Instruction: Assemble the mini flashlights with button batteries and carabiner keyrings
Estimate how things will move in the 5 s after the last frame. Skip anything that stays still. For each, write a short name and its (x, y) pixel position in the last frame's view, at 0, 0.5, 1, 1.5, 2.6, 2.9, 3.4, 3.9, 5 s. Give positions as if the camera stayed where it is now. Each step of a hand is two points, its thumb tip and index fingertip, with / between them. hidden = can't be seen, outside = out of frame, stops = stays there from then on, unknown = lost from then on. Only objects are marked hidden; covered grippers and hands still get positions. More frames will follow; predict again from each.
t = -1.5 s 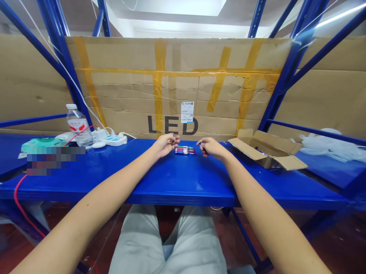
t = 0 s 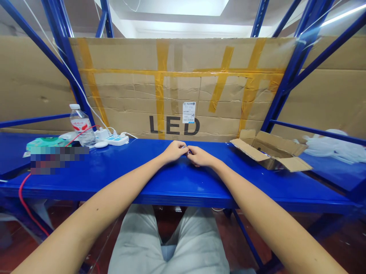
left hand: (189, 149)/(187, 154) (189, 148)/(185, 153) (187, 149)/(189, 143) (187, 146)/(187, 142) (184, 145)/(191, 137) (171, 127)/(185, 133) (170, 126)/(184, 136) stops
right hand: (187, 157)/(187, 155) (187, 151)/(185, 155) (190, 149)/(188, 149) (188, 150)/(189, 151) (185, 152)/(186, 151) (187, 155)/(189, 154) stops

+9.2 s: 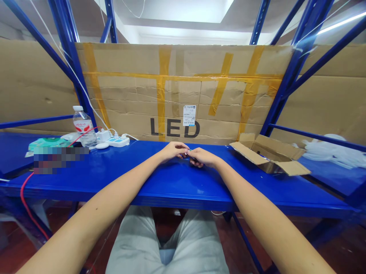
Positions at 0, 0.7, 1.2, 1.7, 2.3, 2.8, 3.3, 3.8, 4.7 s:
left hand: (189, 150)/(190, 150) (182, 147)/(183, 147) (180, 144)/(181, 145) (180, 146)/(181, 147) (171, 146)/(172, 147) (167, 146)/(168, 144) (167, 146)/(167, 145) (169, 145)/(170, 146) (186, 156)/(184, 155)
right hand: (184, 151)/(188, 160) (194, 149)/(194, 149) (192, 147)/(192, 148) (190, 148)/(191, 150) (201, 146)/(199, 148) (207, 150)/(204, 150) (205, 149)/(203, 149) (204, 150)/(202, 150) (197, 149)/(195, 152)

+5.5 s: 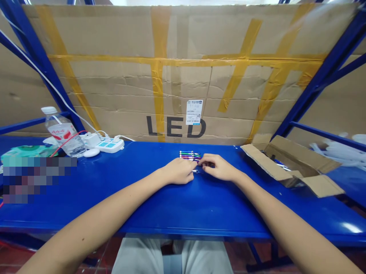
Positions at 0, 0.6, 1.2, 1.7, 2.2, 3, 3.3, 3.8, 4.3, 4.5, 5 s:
left hand: (192, 173)/(193, 171) (193, 170)/(197, 165) (194, 171)/(194, 171) (189, 170)/(189, 170) (185, 167)/(185, 169) (190, 169)/(190, 172) (191, 170)/(193, 173) (187, 164)/(188, 168) (185, 161)/(186, 165) stops
right hand: (205, 168)/(199, 168) (195, 171)/(196, 169) (194, 173)/(194, 171) (197, 172)/(199, 170) (196, 172)/(197, 171) (199, 171)/(196, 171) (200, 172)/(198, 173) (197, 171)/(199, 173) stops

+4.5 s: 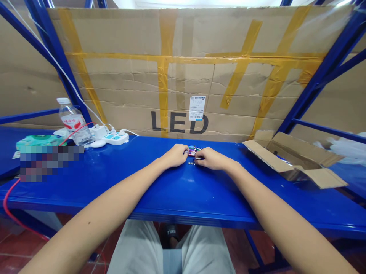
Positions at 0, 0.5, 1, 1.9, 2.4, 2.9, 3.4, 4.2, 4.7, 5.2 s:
blue mini flashlight body: hidden hidden (180, 153) (179, 167) (180, 170) (180, 170) (180, 170) (180, 169) (184, 172) (186, 172)
left hand: (187, 152)/(188, 157) (186, 151)/(186, 156) (180, 155)/(180, 155) (182, 162)/(181, 163) (186, 153)/(187, 155) (189, 163)/(192, 165) (191, 163)/(190, 167) (182, 163)/(180, 164) (184, 164)/(184, 165) (186, 163)/(184, 164)
right hand: (198, 162)/(199, 165) (196, 162)/(198, 165) (202, 160)/(203, 162) (202, 162)/(199, 162) (206, 159)/(198, 163) (204, 161)/(193, 165) (204, 161)/(193, 166) (204, 158)/(198, 162) stops

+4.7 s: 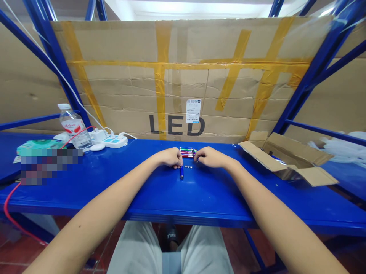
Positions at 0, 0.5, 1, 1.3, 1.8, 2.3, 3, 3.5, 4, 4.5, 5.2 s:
flashlight end cap with carabiner keyring: (196, 158) (196, 157) (196, 157) (196, 157) (196, 157) (195, 152) (192, 147) (193, 150) (198, 155) (198, 159) (198, 159)
left hand: (181, 166)/(181, 167) (183, 165)/(181, 166) (184, 167)/(181, 166) (184, 166)/(181, 166) (185, 166)/(181, 167) (196, 158)/(193, 154) (188, 147)/(188, 147) (189, 151)/(190, 151) (184, 150)/(187, 149) (181, 162)/(182, 162) (181, 162)/(181, 165)
right hand: (201, 160)/(195, 163) (201, 159)/(195, 163) (201, 159)/(195, 162) (201, 159)/(195, 162) (201, 159)/(195, 162) (193, 153)/(195, 149) (193, 148)/(194, 146) (195, 151)/(193, 153) (200, 159)/(196, 157) (203, 168)/(206, 166) (203, 170)/(205, 169)

